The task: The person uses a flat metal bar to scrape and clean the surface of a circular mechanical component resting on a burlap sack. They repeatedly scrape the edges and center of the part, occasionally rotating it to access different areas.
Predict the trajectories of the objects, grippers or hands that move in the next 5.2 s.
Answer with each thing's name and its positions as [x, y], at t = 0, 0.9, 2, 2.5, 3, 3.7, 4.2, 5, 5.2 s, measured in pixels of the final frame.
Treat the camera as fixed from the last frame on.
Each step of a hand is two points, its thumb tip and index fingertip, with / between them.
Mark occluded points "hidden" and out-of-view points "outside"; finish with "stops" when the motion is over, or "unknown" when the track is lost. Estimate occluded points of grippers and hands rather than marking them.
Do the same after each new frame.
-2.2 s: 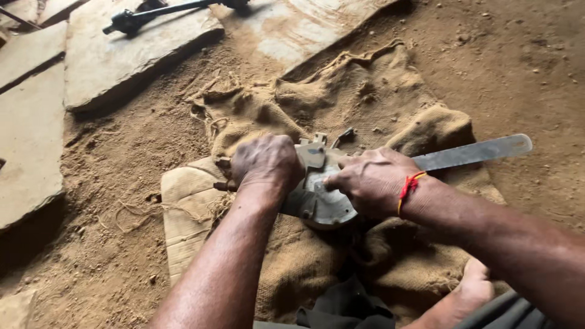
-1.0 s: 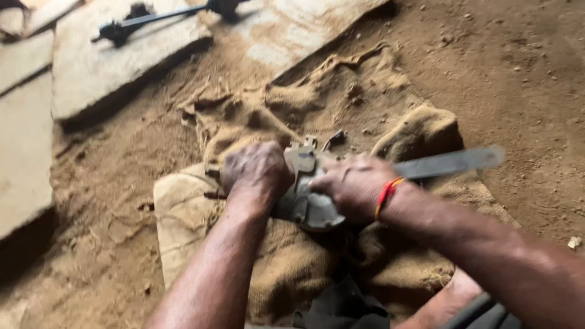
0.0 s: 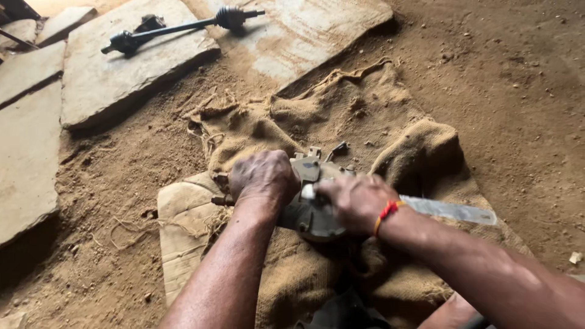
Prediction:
flat metal blade: [413, 206] [452, 218] [444, 203] [429, 189] [439, 196] [434, 194] [440, 184] [434, 185] [422, 192]
left hand: [285, 165]/[282, 181] [291, 162]/[278, 183] [273, 161]/[272, 185] [283, 162]/[282, 169] [292, 162]/[282, 172] [289, 167]/[281, 183] [295, 160]/[282, 180] [291, 168]/[279, 188] [284, 166]/[279, 185]
right hand: [333, 202]/[320, 194] [341, 194]/[334, 187] [353, 184]/[342, 175] [349, 176]/[340, 172] [352, 185]/[340, 181] [349, 175]/[342, 177] [352, 184]/[349, 183] [346, 178]/[337, 176] [344, 176]/[337, 176]

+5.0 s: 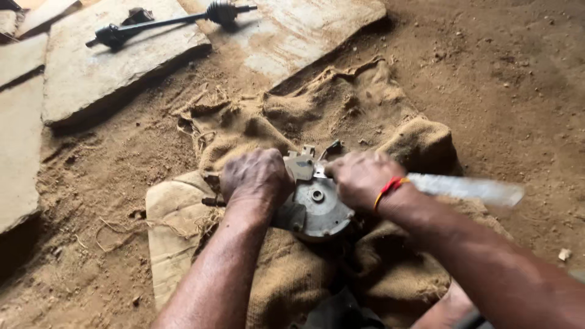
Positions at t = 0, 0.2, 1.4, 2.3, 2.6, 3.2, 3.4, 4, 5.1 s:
flat metal blade: [425, 184] [413, 191] [433, 187] [429, 182] [416, 172] [431, 176] [422, 174] [413, 184] [474, 231]
left hand: [282, 165]/[270, 186] [275, 163]/[270, 182] [269, 163]/[271, 174] [273, 163]/[270, 181] [273, 160]/[271, 177] [279, 162]/[279, 166] [274, 163]/[275, 181] [278, 171]/[278, 175] [271, 162]/[267, 185]
right hand: [339, 176]/[329, 173] [336, 174]/[329, 174] [348, 180]/[339, 175] [346, 170]/[330, 163] [345, 167]/[335, 167] [350, 178]/[335, 169] [345, 174]/[330, 167] [340, 178]/[326, 171] [348, 192]/[339, 181]

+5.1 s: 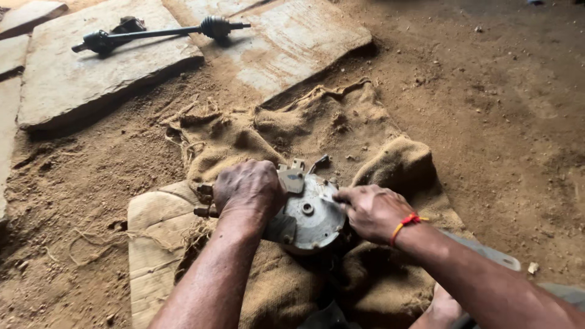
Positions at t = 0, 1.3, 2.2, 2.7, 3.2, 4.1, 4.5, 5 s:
flat metal blade: [457, 241] [439, 244] [440, 245] [447, 227] [489, 238] [420, 254] [399, 265] [391, 233]
round metal component with pipe fittings: [302, 210] [305, 211] [303, 210] [301, 212] [311, 214] [291, 206] [282, 212] [267, 219]
left hand: [269, 171]/[264, 194] [267, 172]/[269, 191] [267, 174]/[268, 190] [276, 180]/[270, 186] [281, 175]/[275, 179] [227, 194]/[212, 188] stops
right hand: [342, 203]/[333, 192] [340, 194]/[333, 192] [339, 196]/[333, 194] [341, 201]/[338, 189] [376, 199]/[376, 187] [320, 243]/[301, 224] [316, 230]/[295, 216] [306, 206]/[291, 193]

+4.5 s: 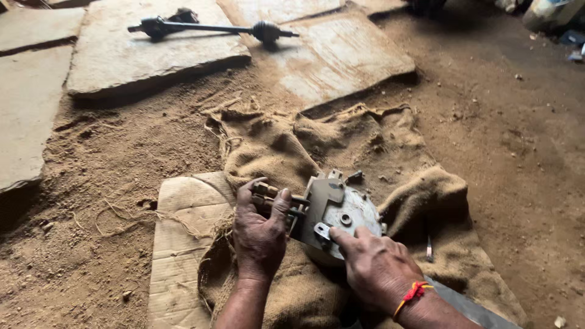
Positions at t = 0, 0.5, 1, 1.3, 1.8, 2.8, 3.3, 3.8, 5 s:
flat metal blade: [442, 292] [434, 260] [417, 241] [421, 261] [438, 260] [418, 244] [426, 265] [431, 270] [494, 228]
round metal component with pipe fittings: [336, 218] [322, 223] [321, 226] [317, 223] [329, 225] [322, 224] [321, 226] [322, 227] [344, 218]
left hand: [285, 194]/[268, 184] [285, 191]/[270, 183] [282, 192]/[267, 183] [282, 194]/[269, 187] [279, 197]/[260, 183] [283, 194]/[281, 209] [282, 200]/[285, 224] [283, 201]/[283, 215] [302, 202]/[295, 229]
right hand: [358, 243]/[335, 226] [348, 218]/[332, 203] [341, 204]/[331, 194] [337, 221]/[322, 206] [352, 212]/[337, 200] [335, 201]/[325, 188] [338, 218]/[325, 201] [347, 226]/[332, 209] [406, 201]/[404, 195]

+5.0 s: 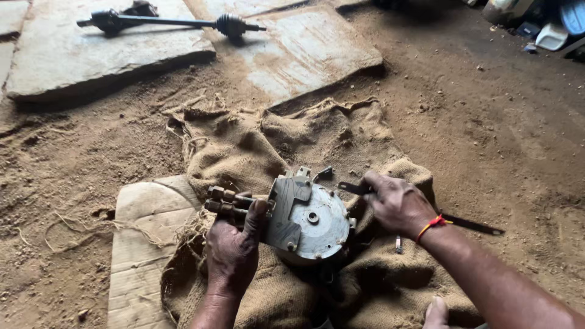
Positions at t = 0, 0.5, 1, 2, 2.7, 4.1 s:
flat metal blade: [448, 218] [369, 134] [367, 138] [368, 136] [372, 142] [423, 223]
round metal component with pipe fittings: [305, 218] [298, 214] [295, 209] [293, 209] [296, 210] [292, 218]
left hand: [260, 205]/[255, 232] [255, 202]/[255, 231] [252, 200]/[259, 219] [250, 199]/[259, 210] [255, 197]/[263, 215] [252, 207]/[239, 248]
right hand: [367, 196]/[366, 190] [333, 167]/[325, 171] [334, 165]/[329, 170] [342, 172]/[324, 176] [346, 176]/[329, 174] [336, 205]/[342, 206]

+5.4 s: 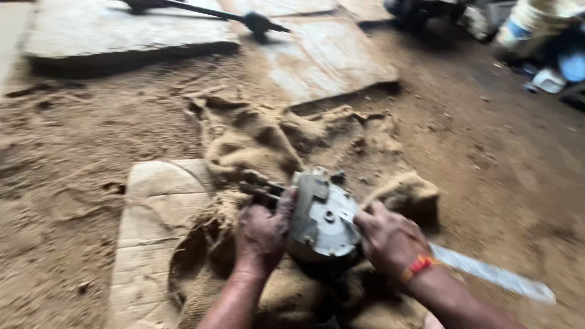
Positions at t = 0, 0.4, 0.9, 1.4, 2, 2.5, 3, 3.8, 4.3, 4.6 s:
flat metal blade: [450, 257] [447, 251] [411, 222] [437, 245] [428, 234] [425, 234] [440, 253] [431, 228] [415, 200] [397, 182]
round metal component with pipe fittings: [323, 218] [322, 216] [314, 212] [322, 213] [314, 209] [316, 215] stops
left hand: [291, 187]/[272, 230] [285, 193]/[266, 226] [288, 188]/[281, 219] [290, 186]/[277, 224] [283, 187]/[279, 229] [283, 189]/[268, 231] [285, 188]/[268, 229] [289, 191]/[277, 231] [288, 189]/[280, 224] [289, 192]/[274, 234]
right hand: [353, 221]/[350, 217] [343, 219]/[344, 210] [344, 203]/[344, 203] [353, 208]/[355, 204] [352, 214]/[348, 210] [347, 211]/[351, 212] [346, 223]/[344, 213] [346, 217]/[348, 205] [346, 208]/[337, 198] [340, 203]/[332, 195]

